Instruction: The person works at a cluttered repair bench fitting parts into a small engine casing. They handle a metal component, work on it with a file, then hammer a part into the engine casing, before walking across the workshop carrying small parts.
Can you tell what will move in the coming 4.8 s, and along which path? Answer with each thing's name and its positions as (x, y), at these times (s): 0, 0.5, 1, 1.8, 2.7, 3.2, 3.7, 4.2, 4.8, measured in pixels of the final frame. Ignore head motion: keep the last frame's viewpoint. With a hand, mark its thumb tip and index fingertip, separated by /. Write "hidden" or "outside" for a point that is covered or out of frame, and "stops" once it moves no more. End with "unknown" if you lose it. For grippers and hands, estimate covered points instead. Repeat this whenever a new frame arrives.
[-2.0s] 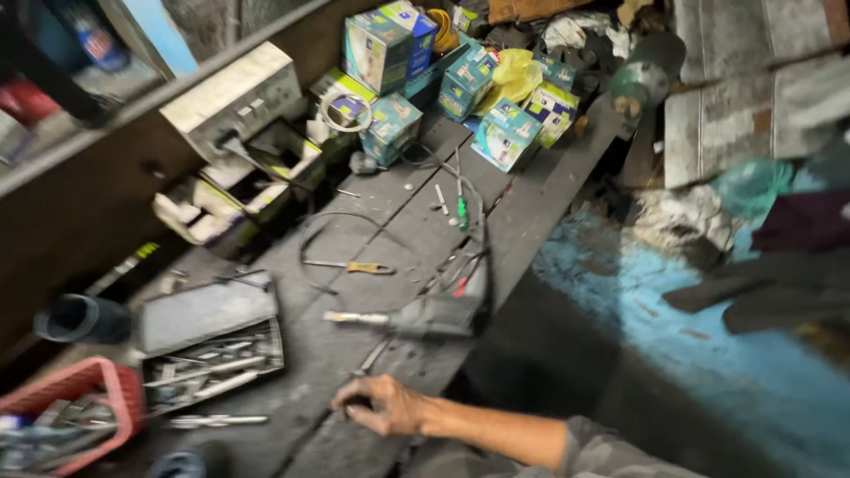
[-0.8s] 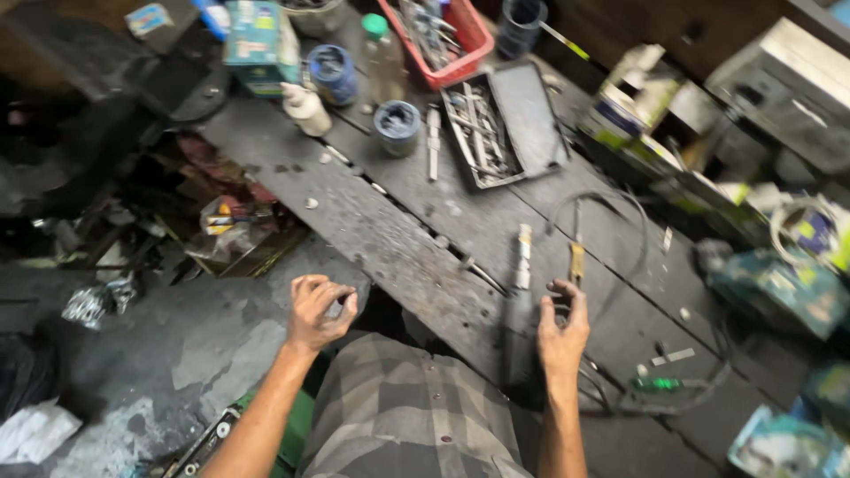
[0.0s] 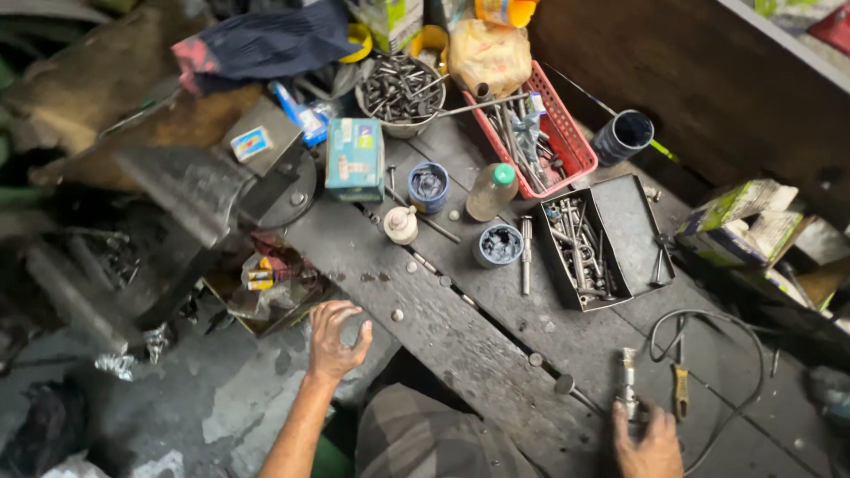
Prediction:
grey corded electric drill: (627, 441) outside outside outside outside (617, 455) (615, 447) (625, 428) (609, 442)
small dark metal part: hidden hidden hidden hidden (360, 292) (367, 272) (420, 321) (432, 299) (419, 303)
left hand: (368, 323)/(356, 311) (376, 305)/(373, 293) (358, 334)/(355, 318) (338, 351)/(324, 334) (369, 293)/(367, 285) (381, 267)/(378, 264) (434, 316)/(430, 313) (444, 298)/(437, 290) (433, 299)/(428, 294)
right hand: (616, 406)/(641, 396) (625, 449)/(652, 454) outside outside (648, 443)/(673, 437) (651, 415)/(680, 406) (650, 408)/(677, 398) (642, 396)/(660, 394) (640, 410)/(655, 402)

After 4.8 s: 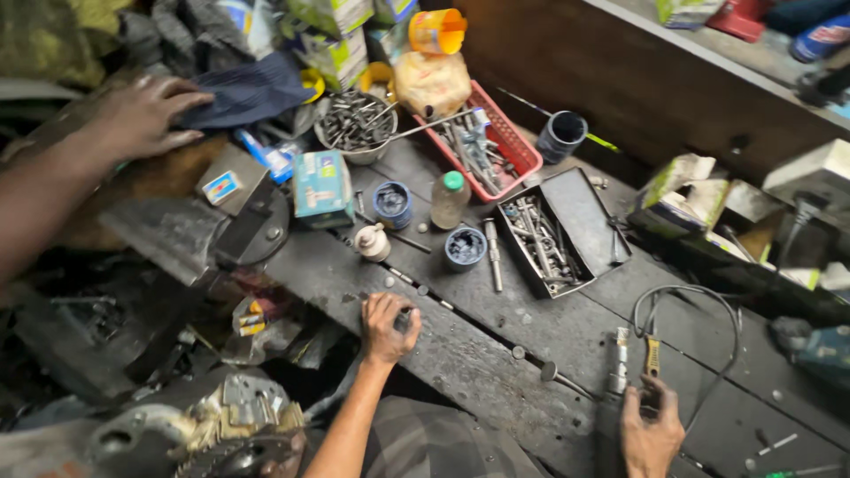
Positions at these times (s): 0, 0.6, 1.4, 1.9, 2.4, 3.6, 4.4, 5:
grey corded electric drill: (610, 428) (609, 431) (599, 435) (595, 432) (586, 434) (627, 454) stops
small dark metal part: (404, 317) (404, 318) (496, 395) (556, 399) (555, 372) hidden hidden outside
left hand: (416, 311)/(411, 307) (416, 310)/(411, 306) (504, 392)/(507, 390) (568, 400)/(575, 397) (572, 376)/(572, 373) (605, 437)/(597, 436) (651, 442)/(647, 434) outside
right hand: (633, 390)/(646, 380) (627, 390)/(642, 377) (596, 386)/(608, 376) (599, 391)/(612, 383) (577, 383)/(593, 374) outside outside outside

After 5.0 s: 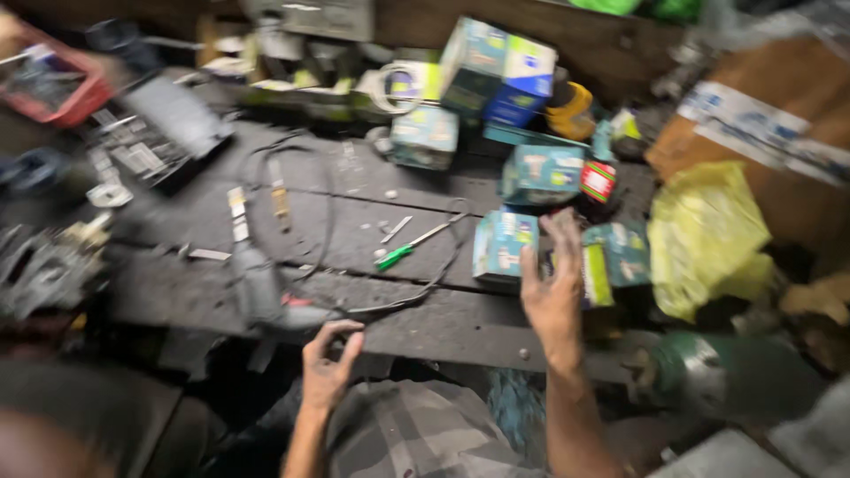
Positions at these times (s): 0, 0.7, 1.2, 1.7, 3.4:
small dark metal part: (337, 345) (321, 468) outside outside hidden
left hand: (358, 336)/(357, 328) (332, 458)/(328, 450) outside outside unknown
right hand: (524, 248)/(543, 221) outside/(290, 449) outside outside outside

